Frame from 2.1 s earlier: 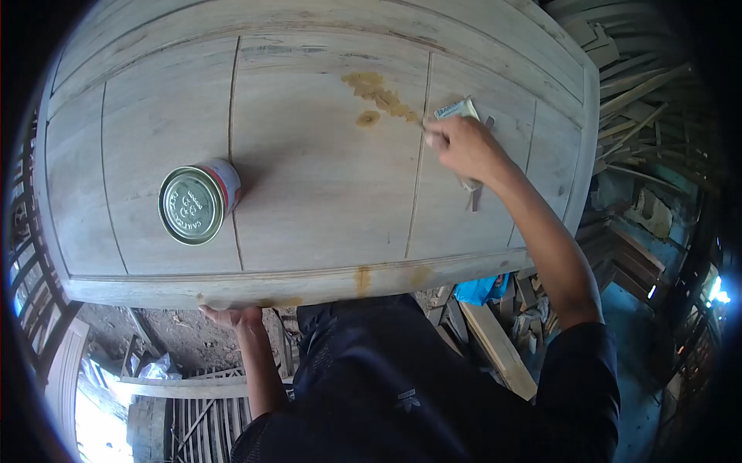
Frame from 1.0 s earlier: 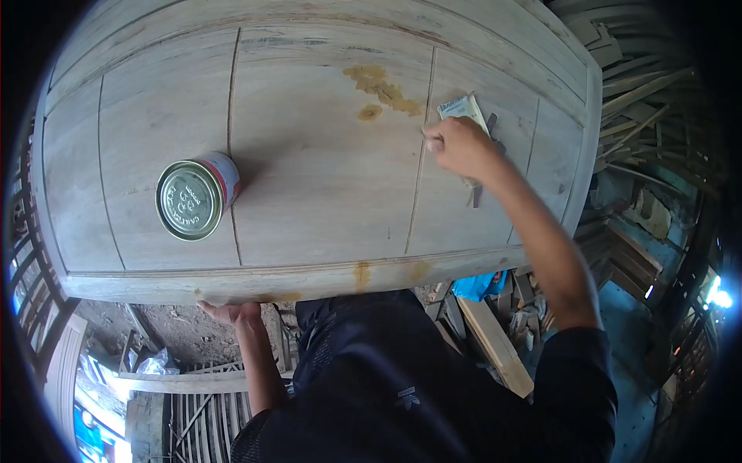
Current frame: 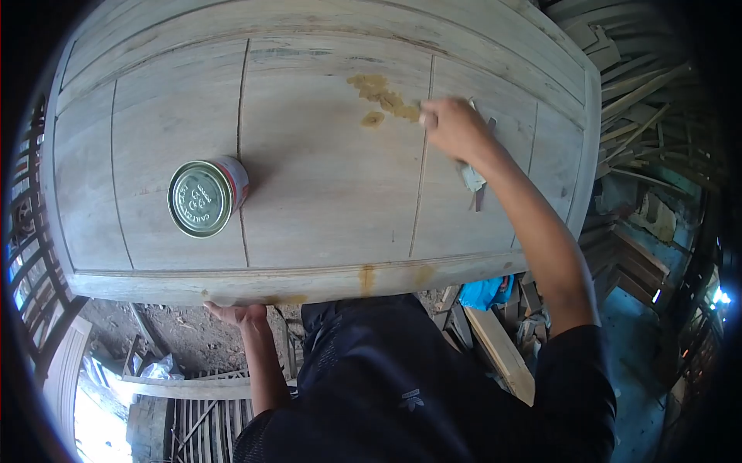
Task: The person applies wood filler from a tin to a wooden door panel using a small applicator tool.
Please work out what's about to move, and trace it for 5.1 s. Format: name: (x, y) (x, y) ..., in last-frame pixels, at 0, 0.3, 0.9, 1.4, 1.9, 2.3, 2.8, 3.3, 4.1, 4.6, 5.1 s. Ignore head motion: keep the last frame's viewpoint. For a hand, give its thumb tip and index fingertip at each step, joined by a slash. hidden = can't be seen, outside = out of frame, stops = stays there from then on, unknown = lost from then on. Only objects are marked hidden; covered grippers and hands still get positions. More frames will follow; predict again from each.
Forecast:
small putty knife with wooden handle: (423, 111) (423, 101) (501, 305) (492, 343) (499, 325) (520, 290) (472, 313) (433, 308) (440, 130) (447, 144) (444, 150)
round embossed metal lid: (199, 199) (199, 199) (199, 199) (199, 199) (199, 199) (199, 199) (199, 199) (208, 184) (209, 193) stops
pale sandpaper sheet with dark scraps: (473, 171) (473, 171) (473, 171) (506, 132) (541, 115) stops
right hand: (424, 145)/(427, 144) (421, 134)/(422, 133) (500, 303)/(501, 285) (496, 337)/(499, 329) (504, 320)/(505, 310) (527, 290)/(516, 281) (484, 308)/(462, 307) (441, 304)/(426, 296) (450, 154)/(441, 134) (460, 155)/(447, 142) (455, 157)/(446, 147)

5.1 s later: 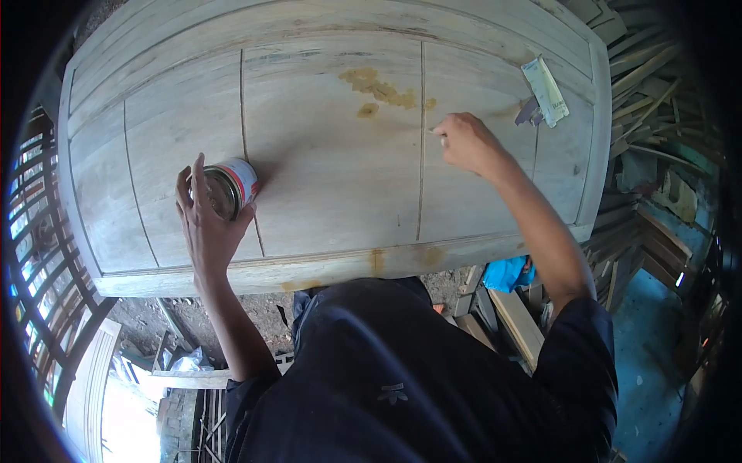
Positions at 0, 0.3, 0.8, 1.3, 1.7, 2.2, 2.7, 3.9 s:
small putty knife with wooden handle: (439, 134) (452, 132) (448, 189) (271, 199) (253, 192) (265, 190) (273, 188) (286, 170)
red and white wood filler tin: (232, 185) (233, 185) (270, 171) (268, 168) (268, 168) (268, 168) (268, 168) (262, 191)
round embossed metal lid: (217, 194) (219, 192) (266, 174) (179, 225) (199, 285) (196, 286) (198, 289) (222, 283)
left hand: (241, 204)/(201, 155) (242, 204)/(205, 157) (281, 193)/(255, 137) (174, 230)/(159, 206) (210, 290)/(179, 271) (207, 291)/(174, 272) (215, 298)/(178, 272) (263, 310)/(193, 266)
right hand: (451, 140)/(442, 131) (459, 138)/(450, 127) (448, 179)/(429, 162) (287, 204)/(272, 190) (260, 182)/(267, 179) (270, 190)/(286, 187) (297, 187)/(279, 192) (302, 179)/(290, 165)

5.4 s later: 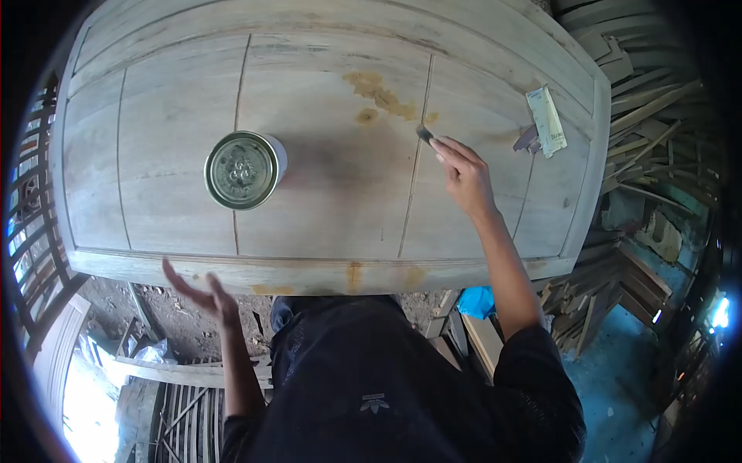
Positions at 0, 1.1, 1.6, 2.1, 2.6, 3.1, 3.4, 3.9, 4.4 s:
small putty knife with wooden handle: (431, 140) (430, 136) (416, 125) (404, 114) (419, 124) (394, 101) (414, 113) (408, 125) (391, 98)
left hand: (208, 270)/(164, 265) (194, 290)/(211, 269) stops
right hand: (445, 155)/(437, 135) (433, 139)/(426, 126) (415, 124)/(414, 119) (419, 132)/(405, 119) (414, 123)/(413, 119) (418, 111)/(402, 102) (437, 123)/(430, 118) (419, 138)/(415, 133) (413, 105)/(402, 102)

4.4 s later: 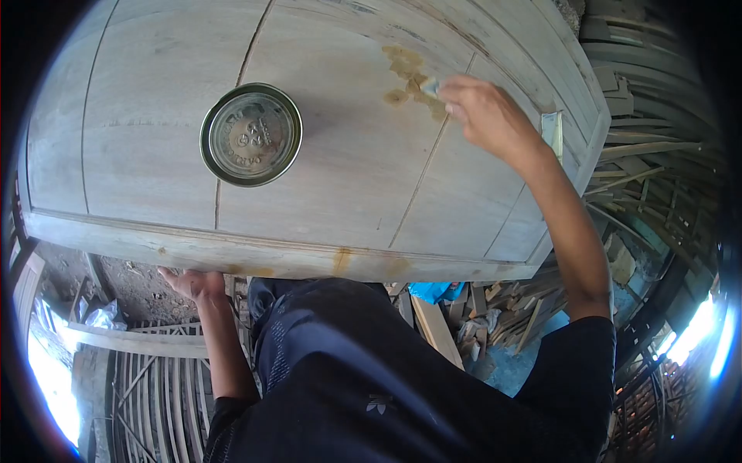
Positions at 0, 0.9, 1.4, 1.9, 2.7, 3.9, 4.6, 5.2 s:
small putty knife with wooden handle: (436, 89) (420, 66) (423, 64) (410, 51) (374, 39) (408, 60) (393, 44) (483, 84)
right hand: (458, 104)/(446, 97) (433, 73)/(431, 72) (448, 79)/(432, 68) (416, 58)/(413, 53) (407, 43)/(398, 42) (437, 65)/(427, 65) (424, 45)/(416, 44) (494, 95)/(479, 78)

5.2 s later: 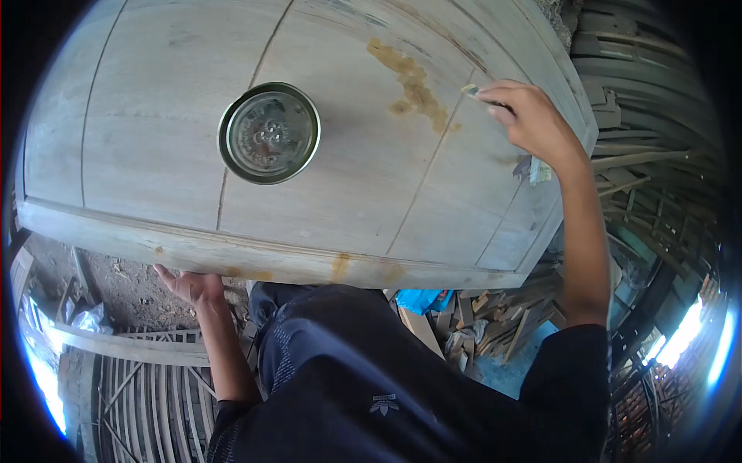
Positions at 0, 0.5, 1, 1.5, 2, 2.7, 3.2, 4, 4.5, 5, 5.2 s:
small putty knife with wooden handle: (485, 98) (449, 116) (451, 120) (448, 127) (433, 124) (461, 145) (485, 158) (471, 160) (469, 157) (477, 146) (476, 160)
right hand: (494, 109)/(482, 93) (461, 130)/(450, 116) (463, 121)/(457, 115) (467, 140)/(455, 131) (454, 135)/(443, 127) (461, 164)/(458, 151) (481, 162)/(478, 150) (476, 157)/(472, 149) (466, 167)/(465, 155) (470, 146)/(468, 136) (475, 159)/(471, 152)

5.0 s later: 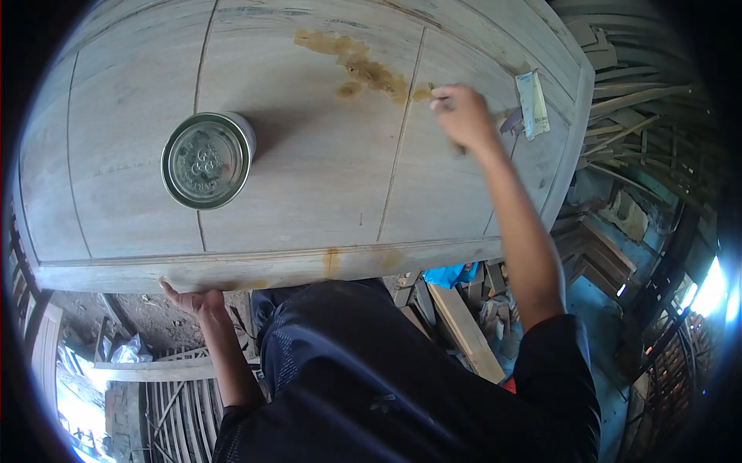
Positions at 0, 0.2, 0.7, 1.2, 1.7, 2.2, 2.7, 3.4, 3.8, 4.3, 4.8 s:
small putty knife with wooden handle: (446, 109) (445, 124) (431, 114) (442, 123) (413, 180) (384, 201) (354, 186) (341, 180) stops
left hand: (160, 282)/(173, 262) (160, 283)/(171, 260) (160, 281)/(171, 259) (161, 281)/(172, 260) (212, 306)/(198, 290) (369, 198)/(385, 187) (351, 186)/(351, 175) (337, 179)/(336, 170) stops
right hand: (438, 110)/(435, 100) (444, 123)/(439, 116) (429, 108)/(430, 99) (432, 117)/(427, 115) (415, 167)/(404, 154) (396, 187)/(394, 164) (401, 136)/(420, 111) (395, 123)/(415, 94) (393, 127)/(417, 100) (398, 121)/(415, 94) (388, 122)/(415, 94)

